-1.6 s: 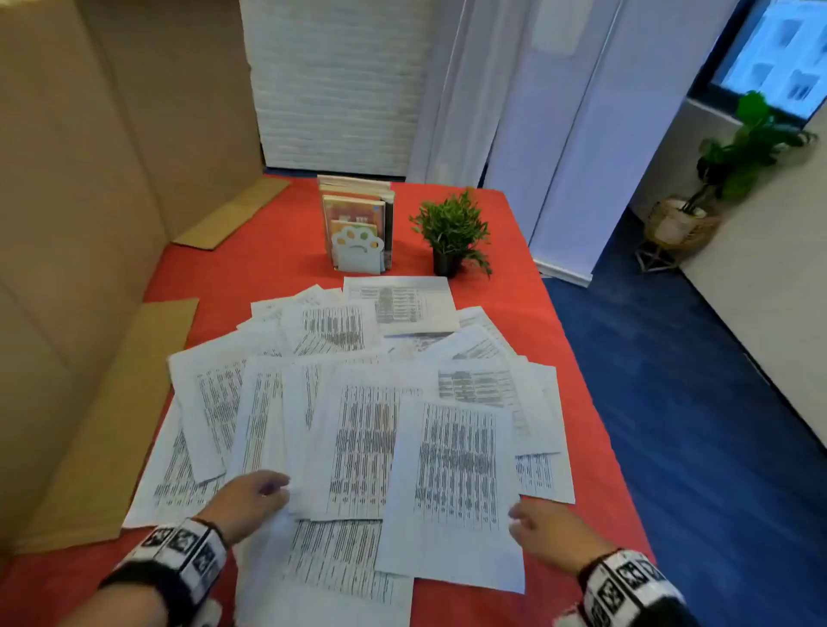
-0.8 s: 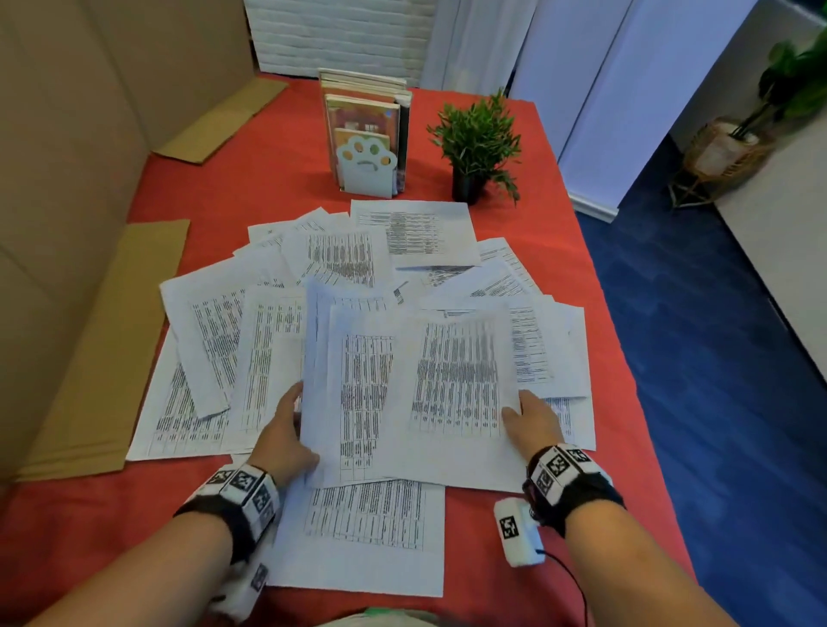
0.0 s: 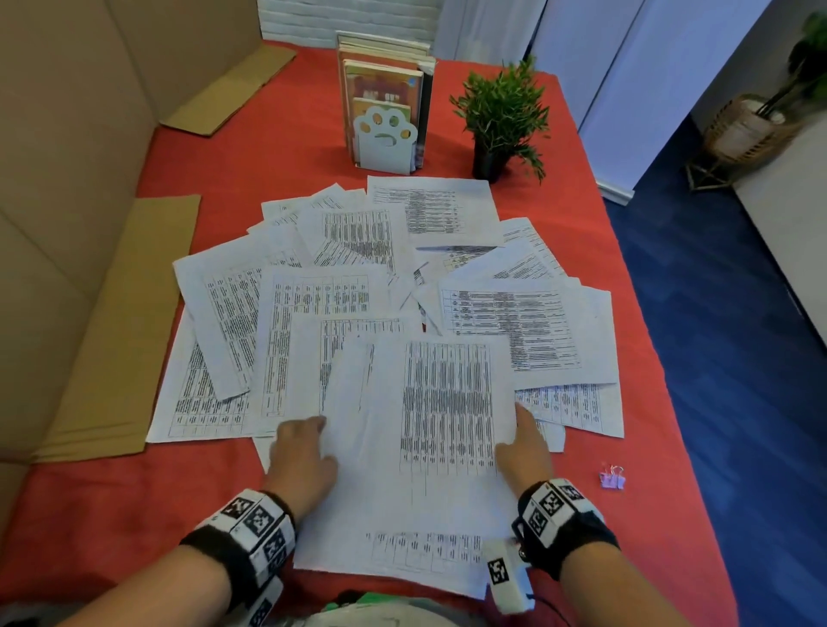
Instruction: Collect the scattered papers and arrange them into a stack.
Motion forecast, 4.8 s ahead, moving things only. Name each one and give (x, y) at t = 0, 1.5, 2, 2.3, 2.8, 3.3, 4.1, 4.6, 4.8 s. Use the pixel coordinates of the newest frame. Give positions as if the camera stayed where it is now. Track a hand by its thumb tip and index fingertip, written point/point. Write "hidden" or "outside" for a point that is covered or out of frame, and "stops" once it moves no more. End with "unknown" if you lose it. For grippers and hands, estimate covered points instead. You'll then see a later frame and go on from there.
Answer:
stack of printed papers: (420, 433) (399, 393) (412, 399) (407, 385) (358, 400) (369, 391) (375, 407) (398, 385) (412, 386)
left hand: (327, 458)/(323, 429) (324, 408)/(332, 426) (229, 382)/(230, 366) (226, 418)/(252, 378) (298, 407)/(275, 381) (275, 381)/(279, 374) (222, 388)/(213, 389) (183, 365)/(183, 344) (162, 345)/(128, 290)
right hand: (505, 453)/(506, 407) (448, 411)/(451, 395) (463, 420)/(462, 395) (451, 391)/(452, 383) (417, 419)/(425, 380) (424, 414)/(421, 379) (424, 418)/(428, 391) (456, 413)/(451, 377) (468, 413)/(467, 373)

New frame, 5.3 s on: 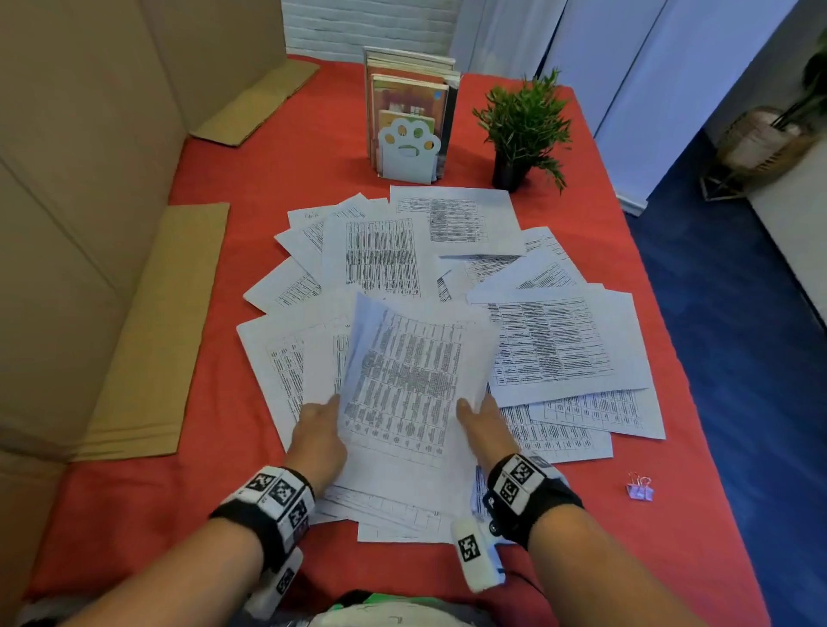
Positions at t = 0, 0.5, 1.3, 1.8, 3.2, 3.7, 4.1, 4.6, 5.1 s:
stack of printed papers: (407, 394) (415, 360) (421, 351) (410, 354) (337, 334) (332, 347) (352, 362) (358, 371) (391, 343)
left hand: (323, 439)/(345, 396) (370, 368)/(348, 341) (392, 380)/(363, 322) (400, 403)/(375, 366) (327, 380)/(317, 360) (317, 392)/(303, 371) (325, 399)/(315, 382) (327, 408)/(320, 391) (368, 376)/(355, 361)
right hand: (456, 401)/(469, 389) (475, 413)/(482, 348) (479, 394)/(486, 346) (453, 396)/(459, 379) (515, 379)/(525, 356) (500, 380)/(480, 340) (508, 354)/(514, 325) (480, 364)/(457, 339) (473, 379)/(470, 366)

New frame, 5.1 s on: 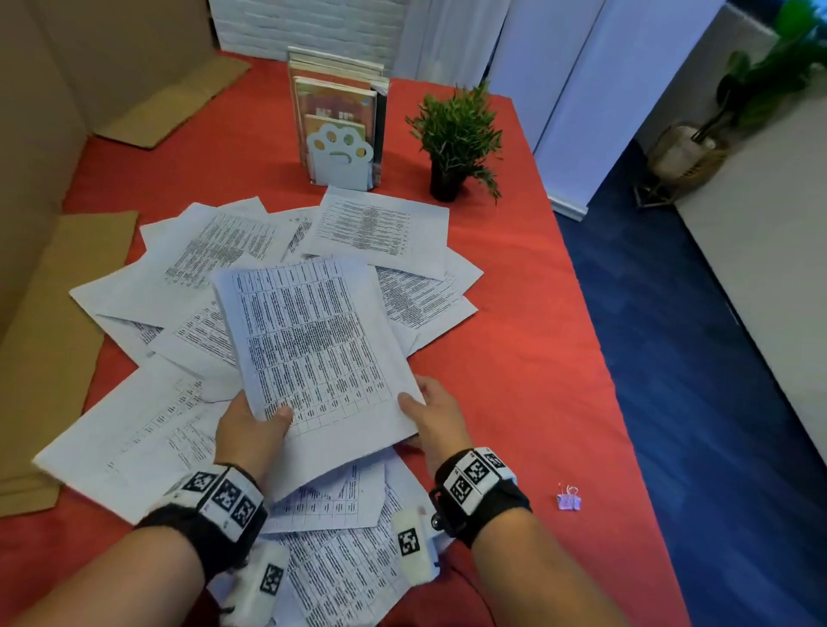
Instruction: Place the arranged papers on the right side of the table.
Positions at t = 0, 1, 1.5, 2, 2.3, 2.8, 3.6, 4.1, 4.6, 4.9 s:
stack of printed papers: (320, 362) (537, 353) stops
stack of printed papers: hidden (271, 338) (286, 335) (313, 382) (325, 406) (323, 465) (364, 436) (378, 474) (346, 514) (339, 493)
left hand: (286, 404)/(273, 387) (233, 409)/(203, 386) (231, 455)/(204, 405) (242, 391)/(211, 389) (216, 413)/(228, 394) (194, 445)/(202, 441) (272, 515)/(273, 432) (229, 485)/(193, 436) (239, 500)/(255, 460) (226, 447)/(232, 416)
right hand: (400, 400)/(397, 387) (485, 372)/(476, 353) (330, 425)/(314, 385) (359, 423)/(352, 394) (368, 403)/(377, 355) (372, 402)/(380, 404) (431, 429)/(430, 431) (440, 451)/(432, 438) (401, 485)/(398, 440) (389, 459)/(380, 430)

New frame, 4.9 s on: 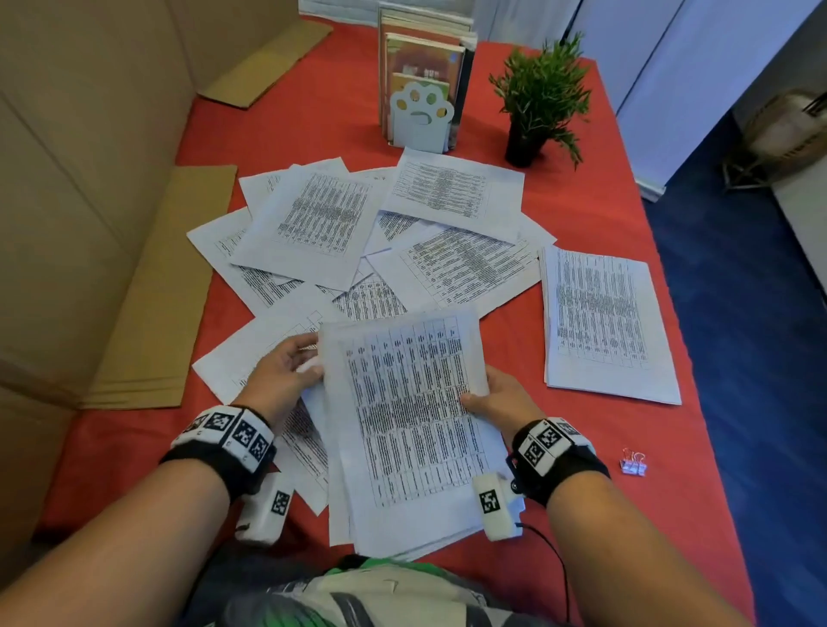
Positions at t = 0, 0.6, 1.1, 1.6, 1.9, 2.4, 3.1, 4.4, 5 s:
stack of printed papers: (411, 427) (416, 378) (371, 348) (344, 311) (343, 327) (339, 413) (366, 400) (443, 412) (443, 335)
left hand: (319, 371)/(325, 344) (265, 395)/(254, 343) (314, 328)/(305, 316) (289, 289)/(286, 289) (284, 304)/(279, 305) (274, 392)/(269, 388) (298, 384)/(283, 353) (309, 391)/(307, 355) (380, 309)/(351, 294)
right hand: (461, 400)/(453, 373) (463, 378)/(464, 344) (440, 343)/(449, 312) (481, 300)/(487, 269) (475, 308)/(470, 273) (488, 350)/(475, 332) (523, 262)/(513, 255) (523, 398)/(506, 390) (511, 337)/(508, 314)

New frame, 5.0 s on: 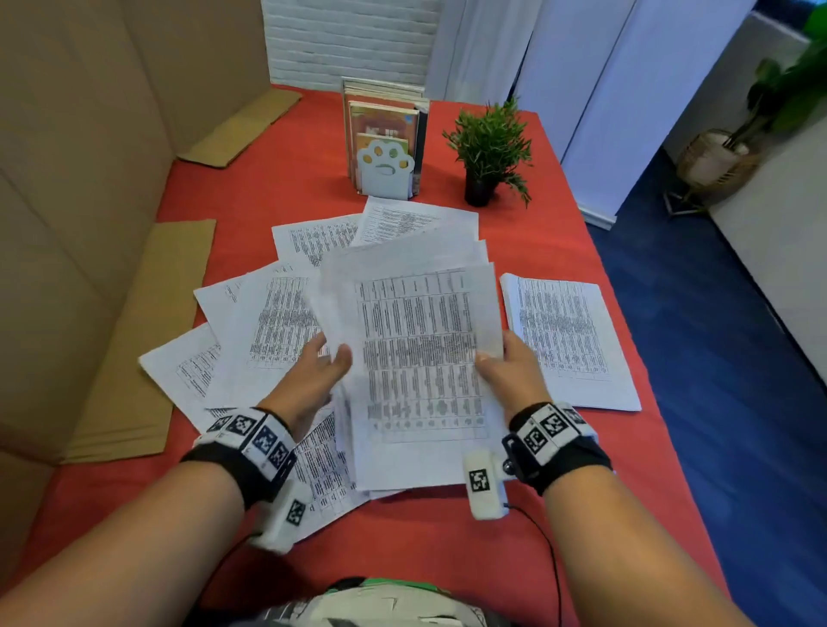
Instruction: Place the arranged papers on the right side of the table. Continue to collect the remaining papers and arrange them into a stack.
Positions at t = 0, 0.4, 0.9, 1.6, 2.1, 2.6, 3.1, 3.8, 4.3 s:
stack of printed papers: (416, 362) (401, 338) (423, 351) (420, 347) (422, 348) (406, 323) (398, 316) (571, 337) (570, 338)
stack of printed papers: (269, 336) (269, 336) (269, 336) (269, 336) (269, 336) (269, 336) (269, 336) (269, 336) (287, 331)
left hand: (354, 341)/(328, 330) (368, 357)/(340, 318) (382, 328)/(334, 303) (373, 299)/(334, 278) (371, 358)/(347, 324) (354, 340)/(355, 323) (381, 347)/(361, 328) (322, 390)/(295, 366) (252, 387)/(226, 371)
right hand: (476, 358)/(472, 337) (452, 359)/(468, 323) (466, 382)/(464, 348) (460, 376)/(471, 342) (451, 371)/(458, 352) (451, 355)/(449, 346) (465, 355)/(466, 354) (600, 375)/(606, 384) (467, 361)/(468, 330)

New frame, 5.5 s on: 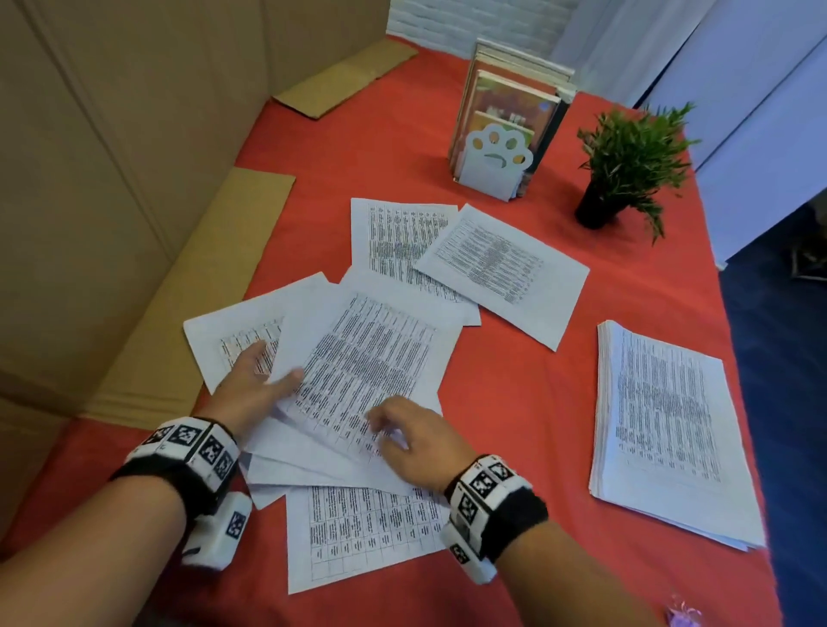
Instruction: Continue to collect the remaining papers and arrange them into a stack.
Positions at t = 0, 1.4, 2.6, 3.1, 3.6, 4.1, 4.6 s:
stack of printed papers: (355, 368) (335, 412) (329, 390) (410, 435) (473, 310) (468, 382) (459, 363)
printed paper sheet: (501, 273) (396, 283) (460, 364) hidden hidden hidden hidden
left hand: (303, 364)/(268, 340) (264, 431)/(244, 358) (321, 411)/(286, 378) (373, 407)/(358, 375) (417, 341)/(417, 301) (402, 425)/(410, 352) (411, 395)/(420, 378)
right hand: (381, 438)/(367, 430) (466, 314)/(483, 297) (524, 406)/(530, 441) (483, 471)/(494, 427) (562, 401)/(571, 387) (554, 469)/(575, 391) (532, 410)/(528, 430)

